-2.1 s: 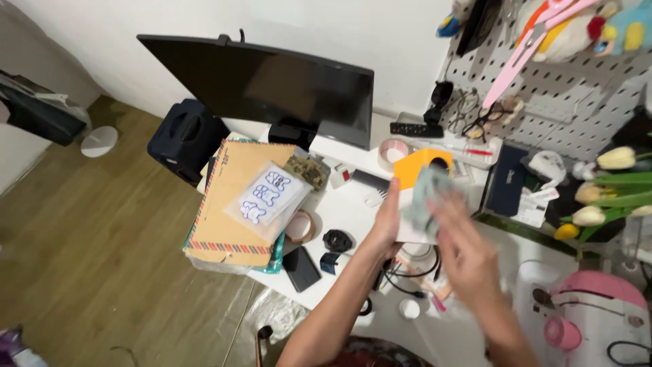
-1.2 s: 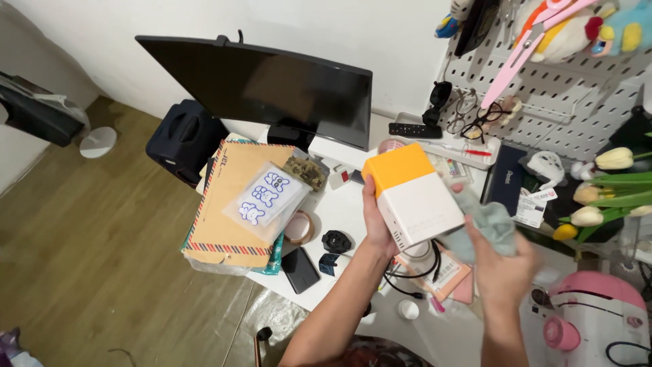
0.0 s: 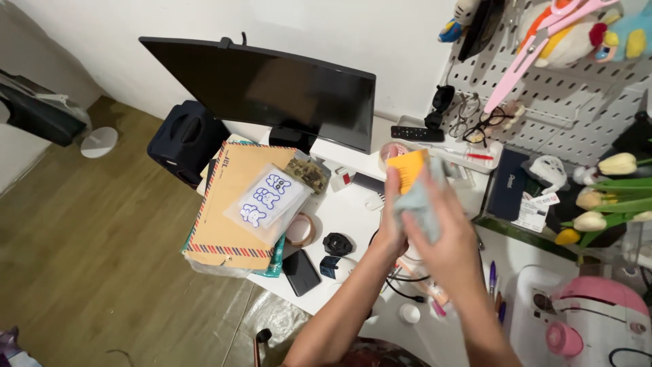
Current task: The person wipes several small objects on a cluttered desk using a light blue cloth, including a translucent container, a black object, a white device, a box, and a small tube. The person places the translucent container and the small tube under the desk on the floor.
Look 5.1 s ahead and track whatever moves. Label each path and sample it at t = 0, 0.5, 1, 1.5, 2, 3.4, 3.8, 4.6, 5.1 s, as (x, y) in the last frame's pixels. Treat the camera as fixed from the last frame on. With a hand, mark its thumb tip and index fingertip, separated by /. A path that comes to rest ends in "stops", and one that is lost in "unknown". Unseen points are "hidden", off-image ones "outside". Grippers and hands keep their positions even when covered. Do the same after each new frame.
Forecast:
yellow and white mini projector: (407, 181) (436, 202) (427, 203) (452, 183) (437, 189) (451, 198) (436, 230) (441, 243) (432, 243)
light blue cloth: (420, 202) (479, 179) (457, 168) (497, 199) (478, 149) (518, 187) (503, 221) stops
left hand: (393, 175)/(427, 174) (429, 186)/(440, 184) (425, 181)/(432, 183) (413, 174)/(448, 171) (422, 179)/(450, 178) (467, 236)/(423, 168) (450, 240)/(447, 191) (452, 253)/(457, 214) (445, 240)/(455, 216)
right hand: (408, 212)/(427, 168) (479, 195)/(485, 167) (457, 190)/(461, 159) (479, 205)/(493, 197) (454, 166)/(462, 132) (563, 191)/(534, 171) (483, 200)/(475, 179) (475, 210)/(470, 204) (478, 247)/(479, 222)

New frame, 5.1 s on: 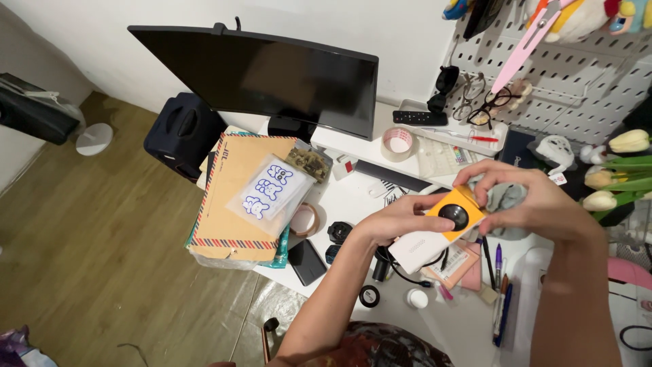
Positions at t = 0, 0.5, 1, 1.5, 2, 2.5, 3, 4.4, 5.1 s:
yellow and white mini projector: (436, 230) (414, 176) (420, 181) (446, 175) (419, 180) (439, 198) (407, 193) (431, 208) (440, 196)
light blue cloth: (505, 204) (447, 192) (472, 185) (500, 222) (560, 195) (485, 147) (505, 196) (483, 182) (483, 190)
left hand: (449, 227)/(459, 202) (392, 150)/(430, 154) (385, 159)/(436, 156) (430, 177)/(404, 163) (401, 165)/(397, 155) (433, 174)/(415, 174) (375, 161)/(416, 165) (402, 167)/(437, 178) (444, 197)/(418, 171)
right hand: (483, 233)/(484, 208) (443, 207)/(435, 184) (470, 212)/(465, 186) (461, 210)/(504, 168) (628, 198)/(591, 170) (478, 149)/(495, 118) (555, 184)/(538, 165) (462, 202)/(470, 167) (497, 180)/(486, 162)

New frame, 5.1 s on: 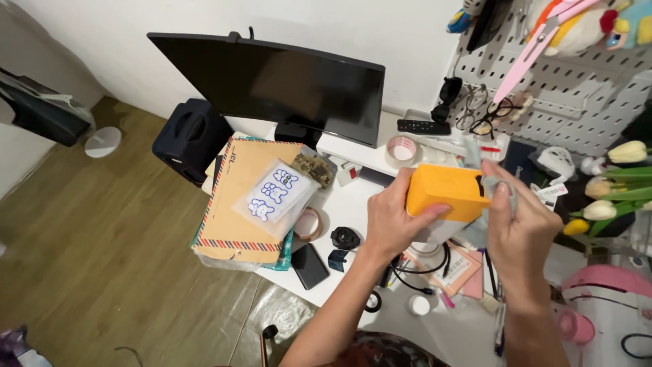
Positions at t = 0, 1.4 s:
yellow and white mini projector: (446, 200) (369, 202)
light blue cloth: (489, 194) (417, 265)
left hand: (450, 201)/(424, 175) (337, 196)/(364, 192)
right hand: (502, 183)/(492, 166) (410, 235)/(414, 216)

